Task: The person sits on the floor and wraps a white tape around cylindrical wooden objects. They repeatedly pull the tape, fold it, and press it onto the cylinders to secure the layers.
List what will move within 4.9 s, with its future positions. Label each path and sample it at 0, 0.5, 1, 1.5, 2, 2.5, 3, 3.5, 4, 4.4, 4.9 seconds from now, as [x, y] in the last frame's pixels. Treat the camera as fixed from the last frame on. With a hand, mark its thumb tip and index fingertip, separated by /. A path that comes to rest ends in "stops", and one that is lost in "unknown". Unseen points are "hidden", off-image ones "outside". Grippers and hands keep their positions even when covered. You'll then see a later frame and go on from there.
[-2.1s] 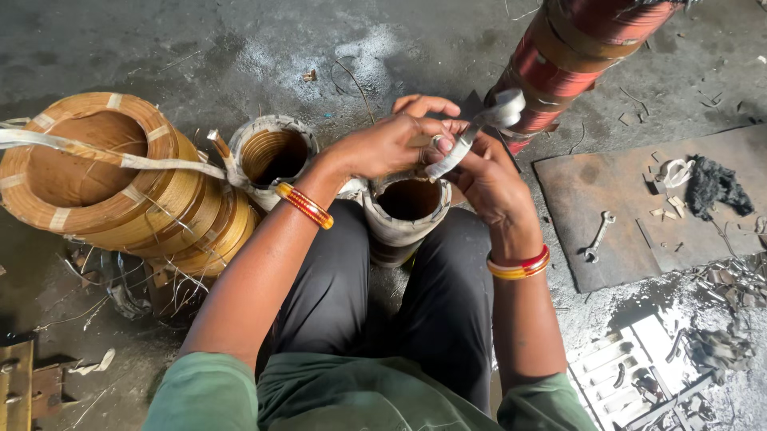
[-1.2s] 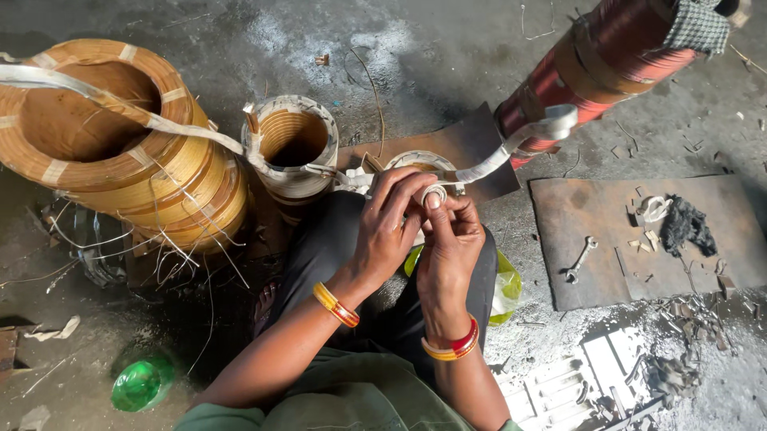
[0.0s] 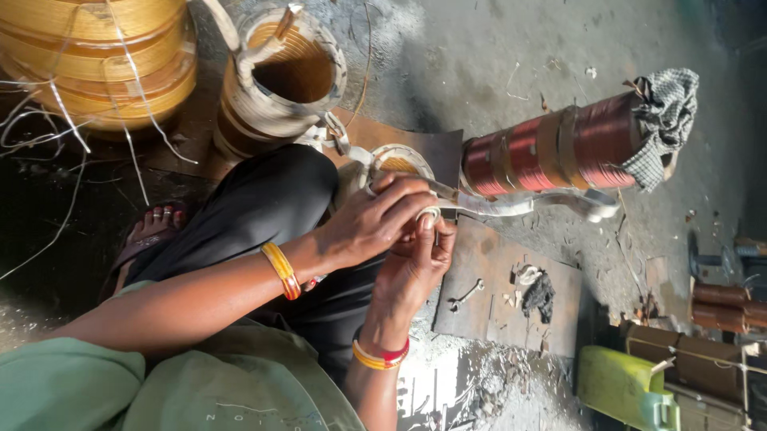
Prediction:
small roll of white cloth tape: [428, 217] [468, 175] [439, 219] [437, 168] [461, 172] [413, 207] [443, 165] [414, 217] [415, 158] [436, 162] [389, 205]
left hand: [421, 222]/[434, 202] [437, 178]/[482, 167] [417, 219]/[435, 192] [433, 181]/[442, 161] [453, 178]/[471, 173] [406, 224]/[416, 198] [435, 170]/[457, 157] [396, 231]/[411, 205] [403, 168]/[428, 129] [436, 161]/[442, 144] [382, 216]/[386, 193]
right hand: [430, 220]/[433, 219] [477, 181]/[476, 154] [445, 224]/[450, 204] [472, 211]/[456, 196] [469, 168]/[461, 146] [417, 214]/[414, 206] [457, 168]/[442, 143] [412, 220]/[414, 204] [443, 188]/[440, 173] [438, 158]/[432, 135] [396, 209]/[396, 198]

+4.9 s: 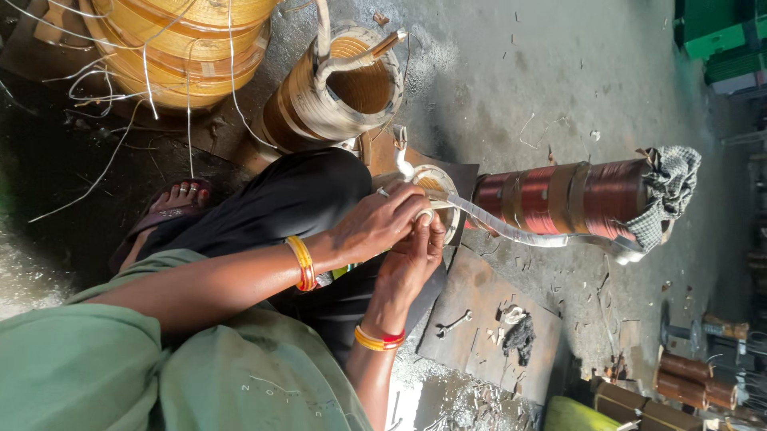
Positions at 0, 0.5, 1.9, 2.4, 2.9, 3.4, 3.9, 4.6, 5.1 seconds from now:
small roll of white cloth tape: [424, 215] [450, 188] hidden [438, 216] [418, 209] [430, 197] [439, 186] [409, 208] [419, 189]
left hand: [418, 224]/[426, 204] [428, 200]/[453, 171] [423, 199]/[447, 167] [407, 209]/[418, 195] [404, 216]/[413, 195] [413, 203]/[439, 175] [418, 191]/[432, 175] [400, 210]/[411, 195] [395, 207]/[418, 188]
right hand: [427, 221]/[428, 211] [475, 187]/[460, 174] [449, 176]/[439, 164] [440, 211]/[439, 196] [418, 211]/[419, 211] [453, 188]/[441, 173] [436, 187]/[434, 167] [409, 210]/[409, 211] [431, 186]/[421, 181]

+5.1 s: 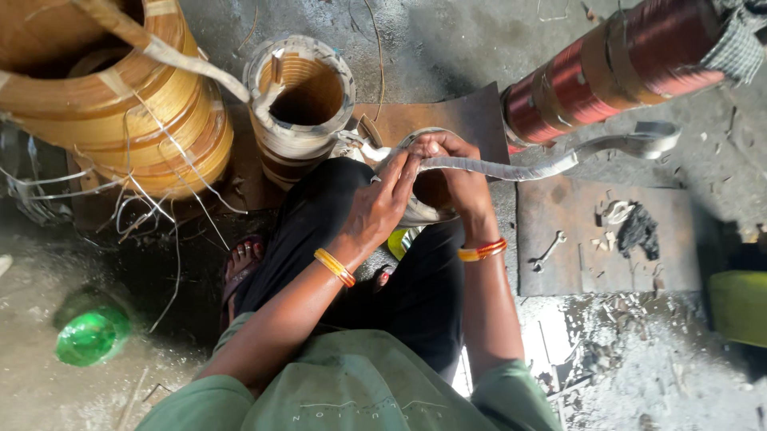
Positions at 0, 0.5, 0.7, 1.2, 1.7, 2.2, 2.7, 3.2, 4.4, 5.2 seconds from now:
small roll of white cloth tape: [418, 152] [411, 164] [407, 160] [409, 161] [412, 170] [411, 196] [396, 193] [387, 181] [401, 162] [403, 158]
left hand: [403, 182]/[413, 154] [404, 167]/[415, 138] [406, 170]/[411, 140] [416, 175]/[413, 157] [414, 170]/[412, 156] [400, 210]/[406, 181] [396, 195]/[399, 177] [397, 184]/[391, 162] [397, 172]/[403, 152] [408, 168]/[405, 154]
right hand: [429, 143]/[418, 142] [417, 157]/[408, 137] [409, 164]/[396, 143] [406, 151]/[396, 137] [426, 184]/[430, 167] [404, 203]/[412, 189] [393, 200]/[402, 194] [410, 151]/[400, 137] [406, 169]/[380, 125] [406, 161]/[389, 139]

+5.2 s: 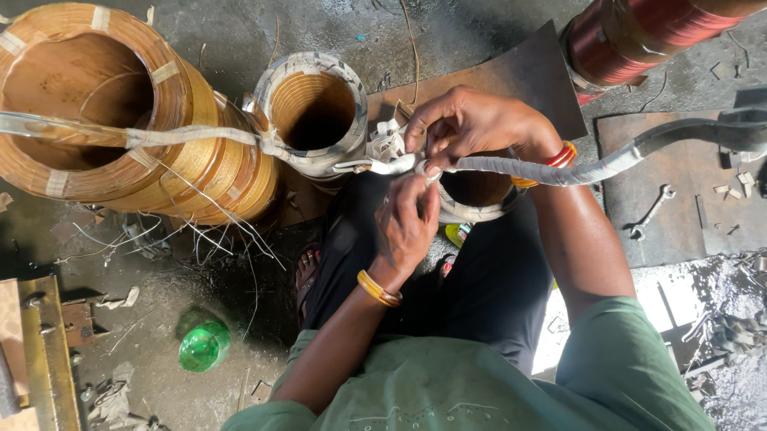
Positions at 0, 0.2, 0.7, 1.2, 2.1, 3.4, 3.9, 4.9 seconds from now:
small roll of white cloth tape: [429, 171] [432, 162] [435, 150] [447, 148] [447, 190] hidden [496, 211] hidden
white-taped cylindrical coil with metal leads: [476, 186] [476, 186] [476, 186] [476, 186] [451, 184] [522, 195] [542, 192] [492, 174]
left hand: [437, 181]/[429, 169] [436, 187]/[435, 169] [440, 168]/[439, 161] [440, 169]/[432, 163] [398, 214]/[424, 111] [519, 291]/[519, 174] [510, 266]/[489, 216] [449, 214]/[467, 195]
right hand: [434, 173]/[411, 151] [441, 162]/[413, 141] [448, 155]/[429, 132] [454, 155]/[434, 142] [446, 192]/[449, 175] [493, 216]/[490, 202] [486, 232]/[485, 219] [472, 218]/[474, 202]

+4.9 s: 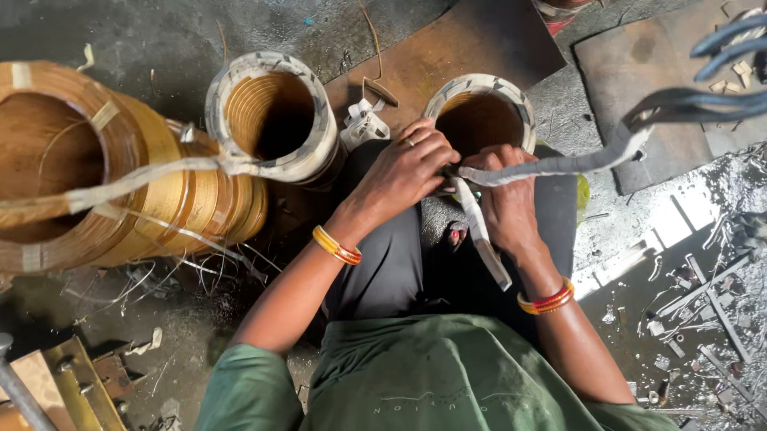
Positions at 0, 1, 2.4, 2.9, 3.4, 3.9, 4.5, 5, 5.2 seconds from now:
small roll of white cloth tape: hidden [510, 216] hidden hidden hidden [568, 59] hidden hidden hidden
white-taped cylindrical coil with metal leads: [479, 129] [496, 143] [463, 164] [463, 164] [438, 189] [474, 163] [492, 158] stops
left hand: [445, 182]/[458, 158] [457, 204]/[463, 179] [441, 243]/[437, 231] [471, 246]/[462, 220] [469, 226]/[470, 210] [468, 230]/[468, 217] [466, 232]/[465, 214] [468, 230]/[463, 213] [475, 231]/[462, 219]
right hand: [469, 181]/[468, 163] [509, 222]/[514, 209] [443, 254]/[436, 248] [431, 213]/[423, 203] [434, 183]/[435, 167] [585, 80]/[565, 61] [502, 226]/[508, 211] [489, 230]/[486, 224] [494, 223]/[484, 222]

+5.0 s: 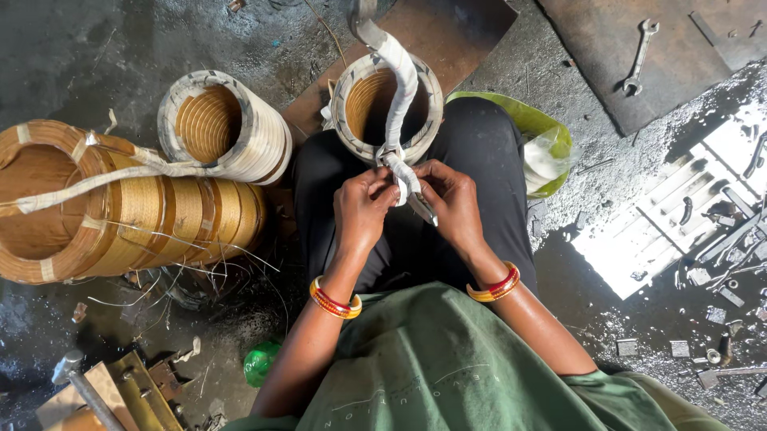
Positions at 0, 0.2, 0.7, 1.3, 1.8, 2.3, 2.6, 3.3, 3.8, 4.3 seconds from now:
small roll of white cloth tape: hidden hidden [386, 185] [376, 189] [353, 179] [317, 194] [330, 171] [280, 224] [287, 226] [299, 235]
white-taped cylindrical coil with metal leads: [386, 108] [385, 109] [380, 108] [376, 106] [375, 102] [368, 104] [373, 106] [389, 107] [347, 99] [360, 100]
left hand: [399, 186]/[395, 172] [399, 184]/[387, 176] [397, 188]/[382, 183] [380, 193]/[372, 183] [332, 170]/[361, 171] [296, 181]/[327, 204] [319, 157]/[345, 183] [269, 206]/[289, 221] [288, 227]/[293, 233] [288, 225]/[314, 235]
right hand: [417, 182]/[413, 176] [418, 173]/[410, 174] [397, 179]/[406, 178] [405, 177]/[409, 176] [402, 175]/[407, 174] [398, 175]/[403, 172] [410, 174]/[415, 176] [410, 189]/[413, 182] [357, 213]/[342, 200] [356, 207]/[351, 204]

